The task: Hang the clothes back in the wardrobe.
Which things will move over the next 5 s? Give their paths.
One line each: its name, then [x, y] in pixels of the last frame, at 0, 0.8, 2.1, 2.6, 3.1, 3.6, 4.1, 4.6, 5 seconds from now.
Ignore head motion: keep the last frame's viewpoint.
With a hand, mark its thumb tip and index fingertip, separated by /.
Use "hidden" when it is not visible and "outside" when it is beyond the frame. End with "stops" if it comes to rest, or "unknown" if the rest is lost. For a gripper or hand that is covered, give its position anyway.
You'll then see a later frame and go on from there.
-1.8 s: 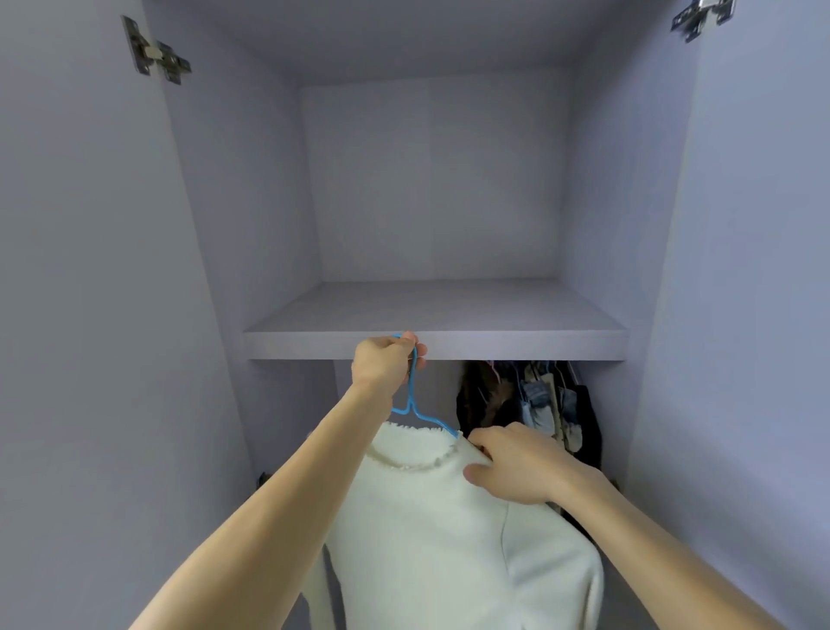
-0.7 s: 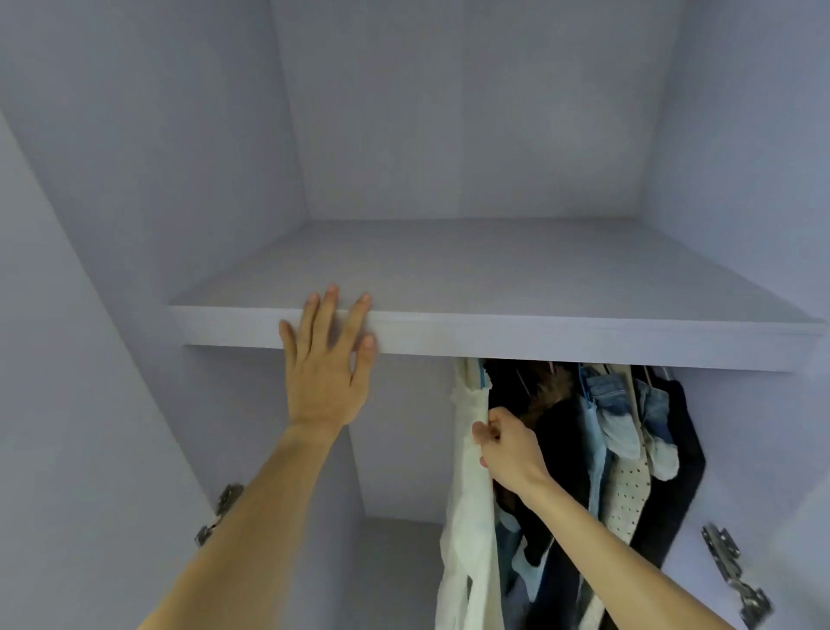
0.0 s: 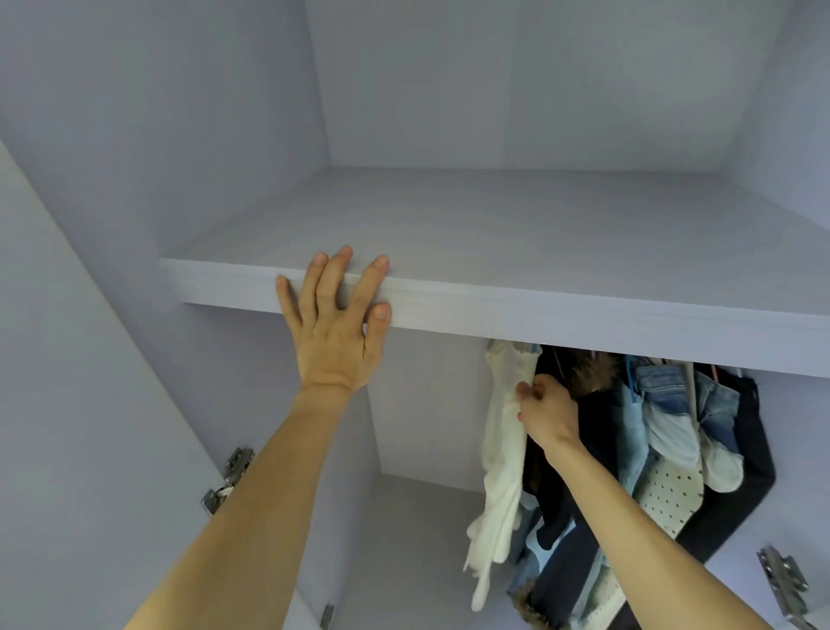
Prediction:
white sweater on blue hanger: [503, 461] [533, 430] stops
left hand: [374, 295]/[374, 252] [365, 360]/[350, 302] unknown
right hand: [525, 385]/[524, 394] [526, 441]/[532, 414] unknown

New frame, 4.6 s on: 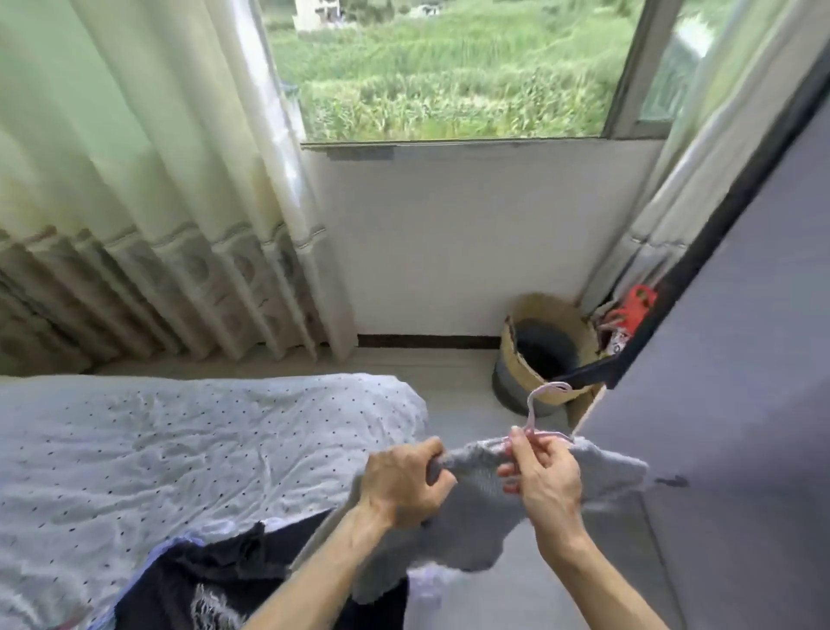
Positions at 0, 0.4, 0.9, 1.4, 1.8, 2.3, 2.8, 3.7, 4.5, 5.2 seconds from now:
grey knit sweater on pink hanger: [467, 513] [689, 504] outside outside outside outside outside outside outside hidden
left hand: [445, 467]/[431, 464] [681, 464]/[678, 446] outside outside outside outside outside outside outside [465, 441]/[464, 408]
right hand: [515, 430]/[514, 444] [737, 449]/[749, 459] outside outside outside outside outside outside outside [586, 430]/[580, 407]

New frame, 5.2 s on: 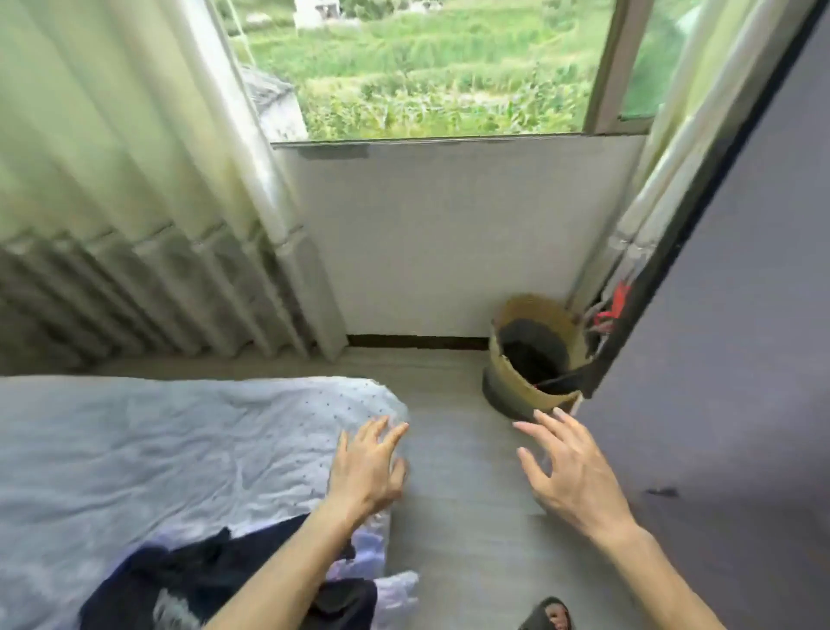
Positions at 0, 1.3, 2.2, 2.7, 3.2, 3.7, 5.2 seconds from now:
black butterfly T-shirt on hanger: [195, 591] [195, 591] outside outside outside outside [749, 594]
left hand: [400, 460]/[404, 423] outside outside outside outside [77, 621]/outside outside
right hand: [518, 448]/[516, 422] [180, 612]/[171, 599] [175, 615]/[174, 592] [198, 619]/[196, 590] [185, 624]/[206, 591] [121, 543]/[144, 545] [815, 574]/[802, 612]

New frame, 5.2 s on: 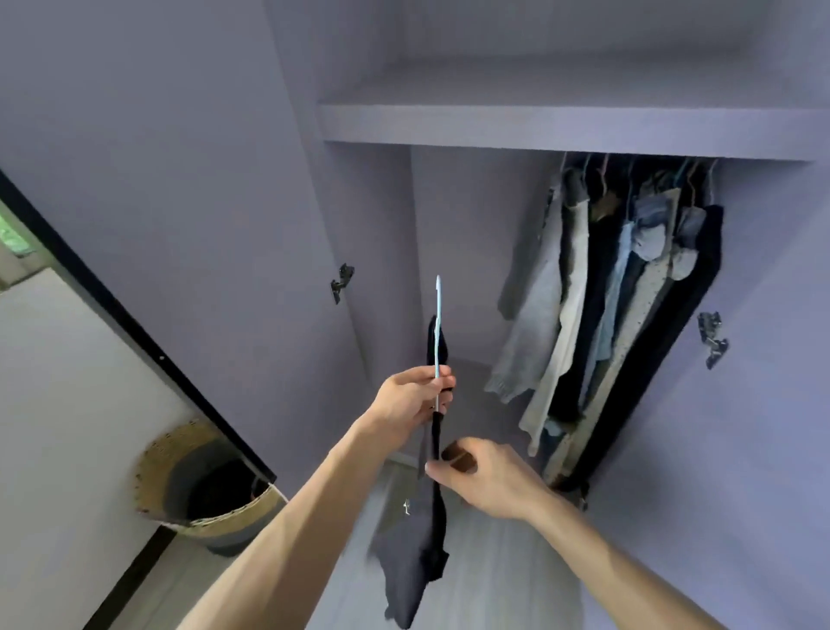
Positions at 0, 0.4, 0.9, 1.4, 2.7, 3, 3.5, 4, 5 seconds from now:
black butterfly T-shirt on hanger: [421, 520] [441, 474] [444, 356] [477, 267] [521, 252] [519, 253] [510, 267] stops
left hand: [442, 386]/[448, 377] [446, 364]/[451, 357] [417, 183]/[406, 138] [436, 124]/[428, 90] [438, 122]/[428, 91] [437, 167]/[424, 117] [342, 407]/[325, 374] outside outside
right hand: [426, 458]/[446, 471] [461, 435]/[462, 437] [469, 320]/[469, 323] [490, 251]/[492, 248] [532, 234]/[533, 235] [523, 252]/[533, 246] [426, 350]/[420, 347] [268, 625]/[247, 618] outside

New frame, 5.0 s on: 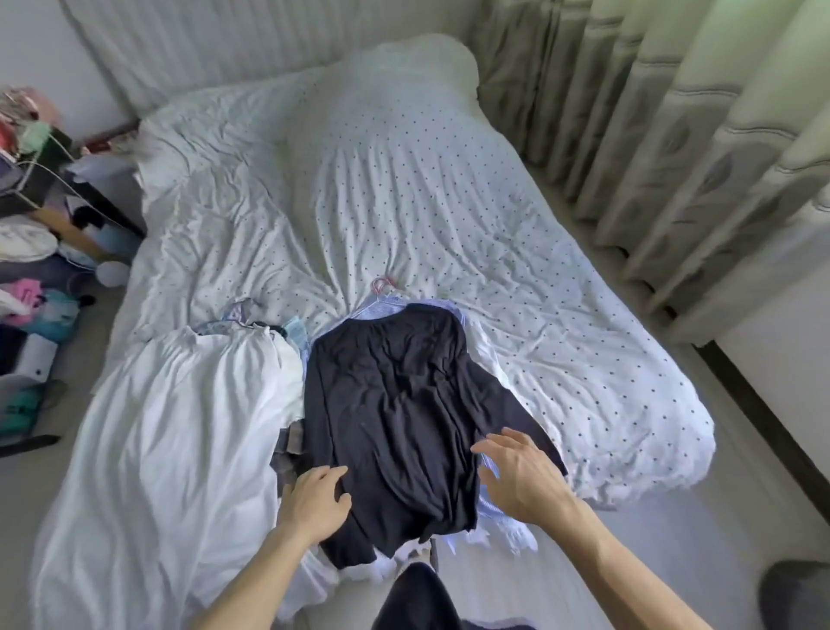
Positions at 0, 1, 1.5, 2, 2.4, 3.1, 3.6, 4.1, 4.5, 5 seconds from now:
black long-sleeve top on hanger: [396, 422] [386, 373] [390, 359] [457, 410] outside hidden hidden hidden hidden hidden
left hand: [346, 491]/[345, 464] [344, 335]/[337, 328] [352, 328]/[345, 332] [485, 386]/[469, 381] outside unknown
right hand: [485, 461]/[470, 441] [422, 394]/[439, 376] [436, 385]/[453, 375] [536, 379]/[534, 380] outside unknown

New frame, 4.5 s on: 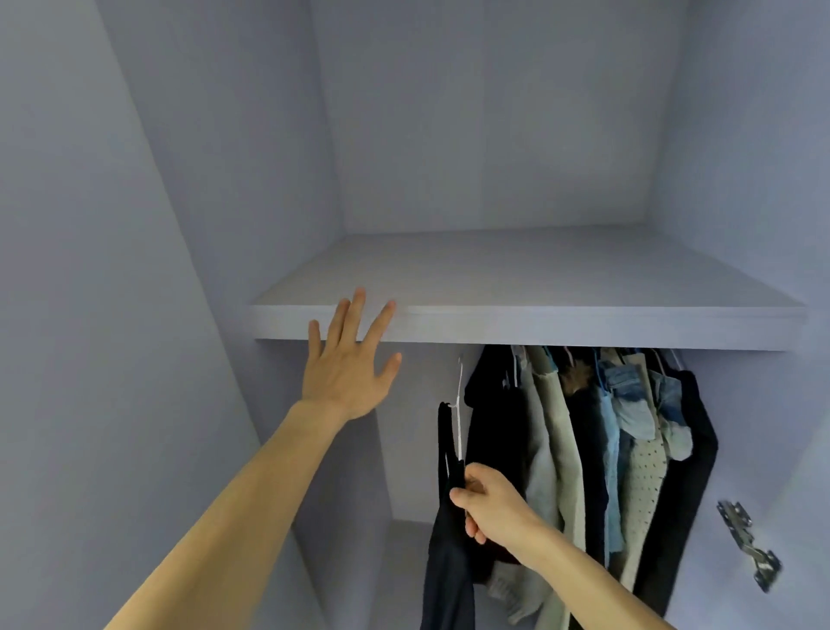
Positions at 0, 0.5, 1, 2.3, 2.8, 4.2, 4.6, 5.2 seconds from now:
black long-sleeve top on hanger: [449, 552] [481, 444] [491, 443] [504, 495] hidden hidden hidden hidden
left hand: [396, 350]/[385, 297] [406, 322]/[387, 288] [405, 318]/[383, 287] outside unknown
right hand: [454, 492]/[455, 497] [486, 383]/[487, 382] [487, 393]/[486, 391] outside unknown

